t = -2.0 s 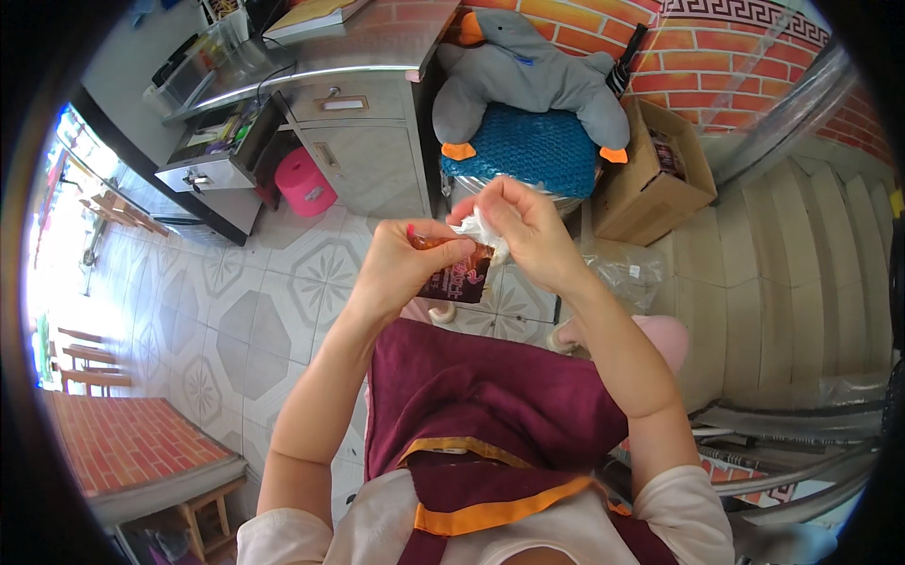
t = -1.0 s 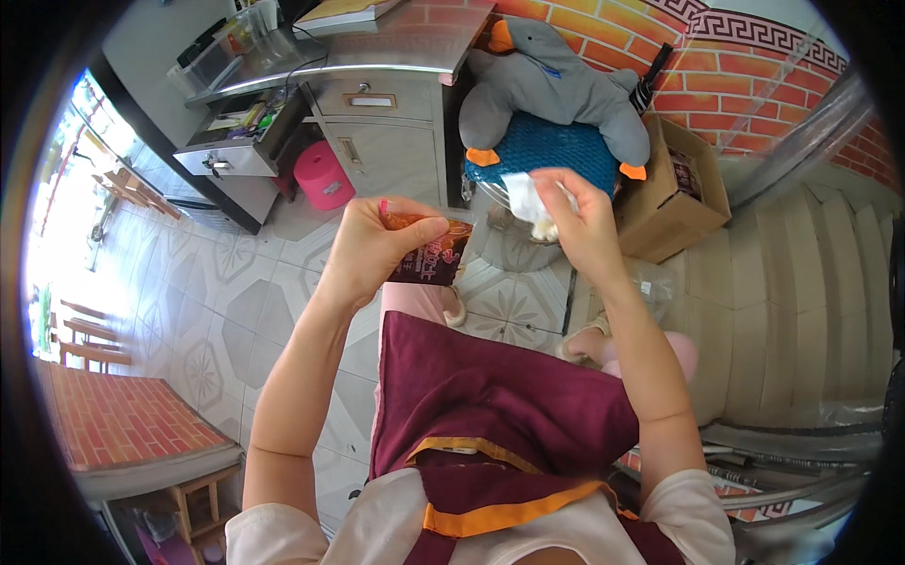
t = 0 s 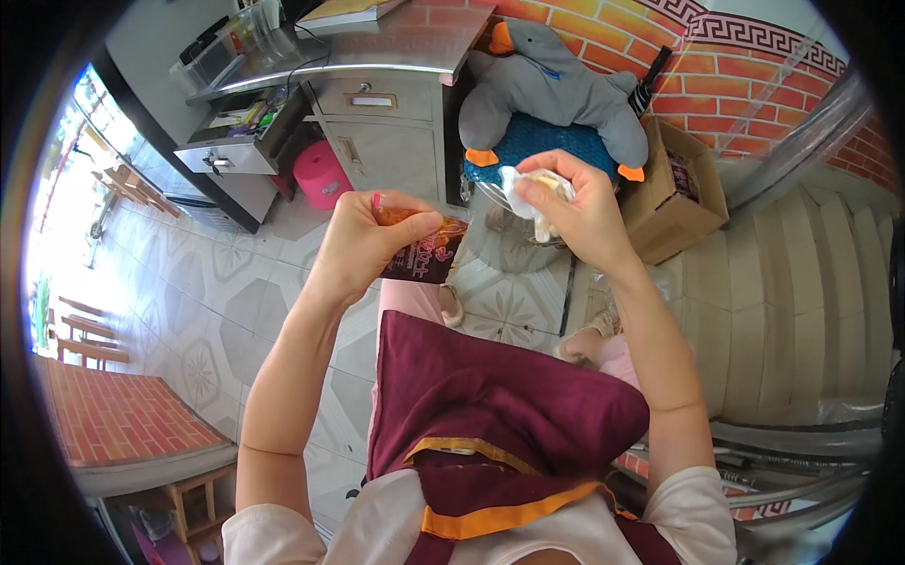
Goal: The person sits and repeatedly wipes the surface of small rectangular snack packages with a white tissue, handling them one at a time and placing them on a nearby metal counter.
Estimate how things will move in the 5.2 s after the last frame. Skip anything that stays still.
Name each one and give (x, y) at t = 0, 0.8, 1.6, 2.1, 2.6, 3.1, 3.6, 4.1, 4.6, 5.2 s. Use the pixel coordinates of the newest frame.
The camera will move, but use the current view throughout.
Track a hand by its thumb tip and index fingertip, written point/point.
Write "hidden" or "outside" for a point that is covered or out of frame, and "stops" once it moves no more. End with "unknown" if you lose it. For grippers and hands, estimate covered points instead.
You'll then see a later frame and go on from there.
dark red and orange snack packet: (421, 244) (437, 251) (445, 250) (455, 259) (472, 274) (480, 271) (477, 275) (474, 280) (474, 280) (422, 237)
crumpled white tissue: (534, 196) (527, 206) (519, 205) (520, 221) (480, 228) (502, 224) (507, 236) (518, 225) (503, 223) (538, 212)
left hand: (436, 218)/(435, 219) (454, 228)/(453, 226) (464, 218)/(465, 220) (474, 234)/(474, 233) (483, 255)/(482, 247) (485, 245)/(486, 258) (485, 255)/(488, 263) (484, 255)/(489, 263) (482, 258)/(486, 261) (402, 200)/(422, 206)
right hand: (522, 189)/(522, 181) (518, 204)/(520, 184) (511, 204)/(501, 187) (492, 217)/(498, 213) (473, 220)/(466, 215) (485, 217)/(485, 218) (486, 225)/(490, 228) (524, 186)/(512, 209) (487, 235)/(485, 223) (530, 202)/(526, 206)

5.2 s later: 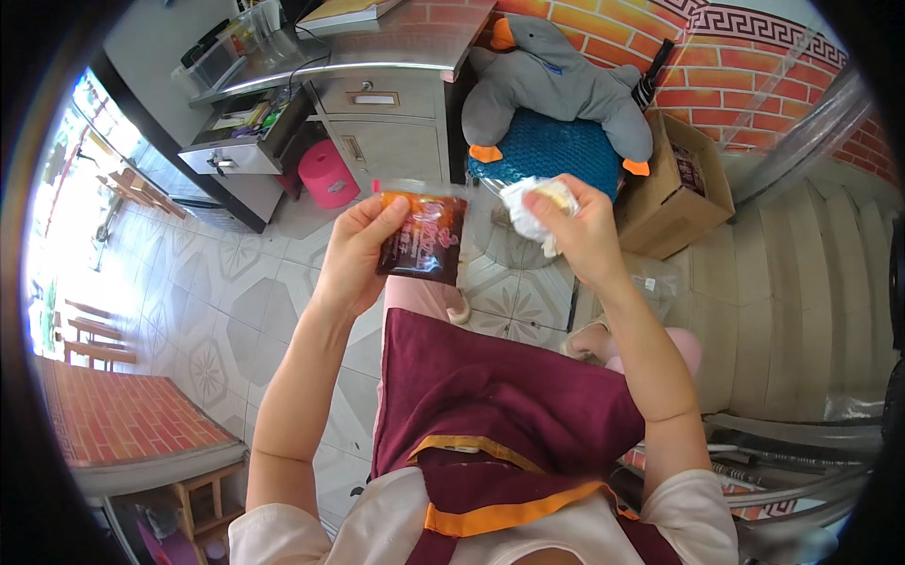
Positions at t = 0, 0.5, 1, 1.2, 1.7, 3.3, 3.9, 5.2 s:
dark red and orange snack packet: (421, 234) (435, 213) (432, 224) (439, 221) (428, 215) (429, 228) (436, 238) (462, 192)
crumpled white tissue: (537, 208) (485, 220) (501, 241) (503, 232) (509, 238) (504, 249) (507, 266) (445, 216)
left hand: (401, 198)/(422, 204) (404, 192)/(422, 185) (453, 231)/(434, 201) (454, 230)/(434, 198) (443, 223)/(421, 195) (450, 222)/(433, 206) (452, 227)/(429, 224) (401, 217)/(436, 185)
right hand: (530, 198)/(526, 202) (477, 217)/(477, 224) (481, 238)/(478, 234) (493, 219)/(487, 227) (520, 203)/(493, 210) (464, 245)/(467, 232) (464, 247)/(474, 239) (420, 271)/(431, 205)

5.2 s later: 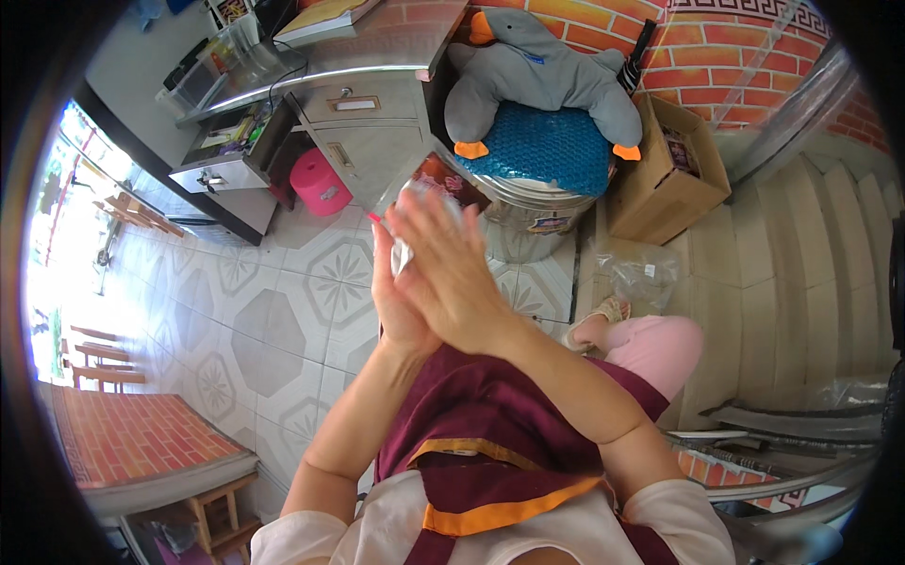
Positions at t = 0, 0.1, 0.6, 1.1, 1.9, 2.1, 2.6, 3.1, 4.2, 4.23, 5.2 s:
dark red and orange snack packet: (438, 192) (414, 205) (433, 240) (416, 222) (437, 252) (437, 247) (445, 255) (438, 260) stops
crumpled white tissue: (419, 219) (431, 198) (415, 203) (448, 286) (493, 207) (506, 203) (485, 216) (496, 237) (478, 210) (477, 211) (481, 204)
left hand: (378, 223)/(412, 187) (401, 226)/(444, 196) (412, 230)/(429, 198) (350, 209)/(422, 173) (419, 246)/(449, 210) (437, 241)/(448, 212) (451, 250)/(458, 228) (442, 251)/(446, 232) (425, 234)/(441, 227) (424, 235)/(440, 227) (415, 232)/(429, 224)
right hand: (398, 276)/(404, 209) (427, 217)/(440, 163) (444, 211)/(431, 171) (451, 291)/(438, 258) (519, 188)/(497, 182) (539, 181)/(513, 174) (474, 209)/(466, 217) (505, 210)/(475, 213) (474, 219)/(467, 232) (474, 219)/(466, 231) (488, 207)/(474, 183)

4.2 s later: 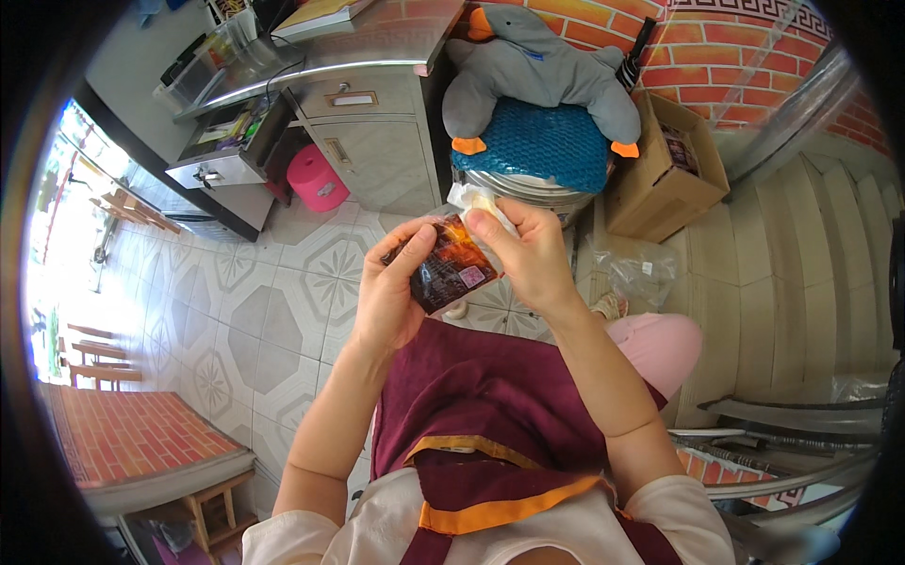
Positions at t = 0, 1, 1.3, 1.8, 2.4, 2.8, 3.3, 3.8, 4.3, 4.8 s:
dark red and orange snack packet: (444, 261) (441, 256) (453, 259) (445, 255) (458, 239) (442, 234) (447, 254) (434, 259) (447, 263) (458, 262)
crumpled white tissue: (479, 205) (483, 198) (481, 206) (485, 209) (484, 206) (515, 232) (486, 220) (487, 226) (479, 200) (493, 211)
left hand: (425, 228)/(441, 221) (417, 225)/(430, 218) (430, 232)/(442, 227) (438, 218)/(442, 222) (447, 227)/(444, 222) (415, 207)/(412, 207) (446, 215)/(440, 215) (423, 218)/(426, 227) (439, 222)/(434, 223) (449, 225)/(447, 228)
right hand: (476, 213)/(468, 225) (491, 201)/(476, 177) (473, 211)/(464, 205) (495, 192)/(466, 175) (461, 214)/(463, 212) (490, 232)/(494, 233) (494, 205)/(470, 201) (482, 226)/(470, 216) (460, 215)/(461, 210) (475, 217)/(478, 214)

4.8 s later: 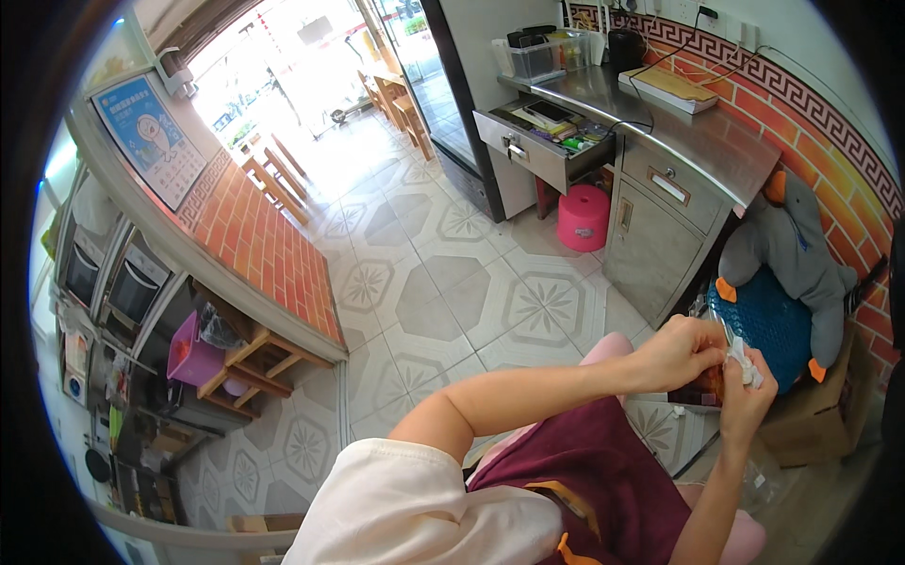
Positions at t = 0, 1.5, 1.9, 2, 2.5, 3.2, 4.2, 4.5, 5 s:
dark red and orange snack packet: (703, 381) (695, 322) (705, 337) (707, 345) (697, 366) (698, 355) (701, 364) (698, 360) (693, 321)
crumpled white tissue: (744, 363) (757, 347) (748, 317) (738, 316) (731, 343) (745, 320) (739, 328) (734, 345) (764, 347)
left hand: (721, 354)/(716, 354) (699, 277)/(696, 283) (716, 297)/(712, 306) (721, 304)/(716, 313) (715, 332)/(709, 339) (714, 319)/(709, 327) (717, 327)/(712, 333) (715, 321)/(713, 328) (698, 274)/(697, 283)
right hand: (732, 359)/(733, 358) (769, 339)/(752, 327) (764, 314)/(748, 305) (750, 312)/(745, 302) (725, 341)/(732, 333) (752, 318)/(740, 305) (733, 326)/(733, 319) (726, 343)/(734, 334) (767, 339)/(755, 333)

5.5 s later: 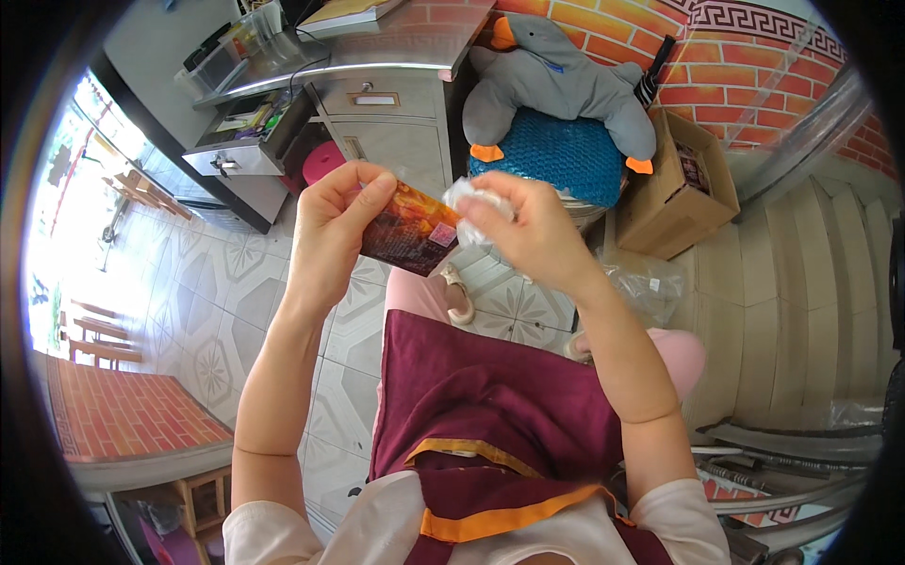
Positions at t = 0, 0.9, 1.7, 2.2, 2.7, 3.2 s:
dark red and orange snack packet: (412, 227) (390, 225) (406, 215) (462, 188) (462, 199) (465, 205)
crumpled white tissue: (477, 210) (465, 202) (497, 173) (524, 189) (508, 215) (495, 233)
left hand: (387, 176)/(396, 184) (367, 171)/(374, 180) (384, 162)/(392, 169) (425, 190)/(447, 171) (416, 170)/(450, 180) (412, 179)/(453, 195)
right hand: (470, 201)/(465, 201) (459, 193)/(454, 193) (507, 156)/(478, 159) (519, 169)/(502, 177) (508, 196)/(495, 216) (482, 215)/(483, 198)

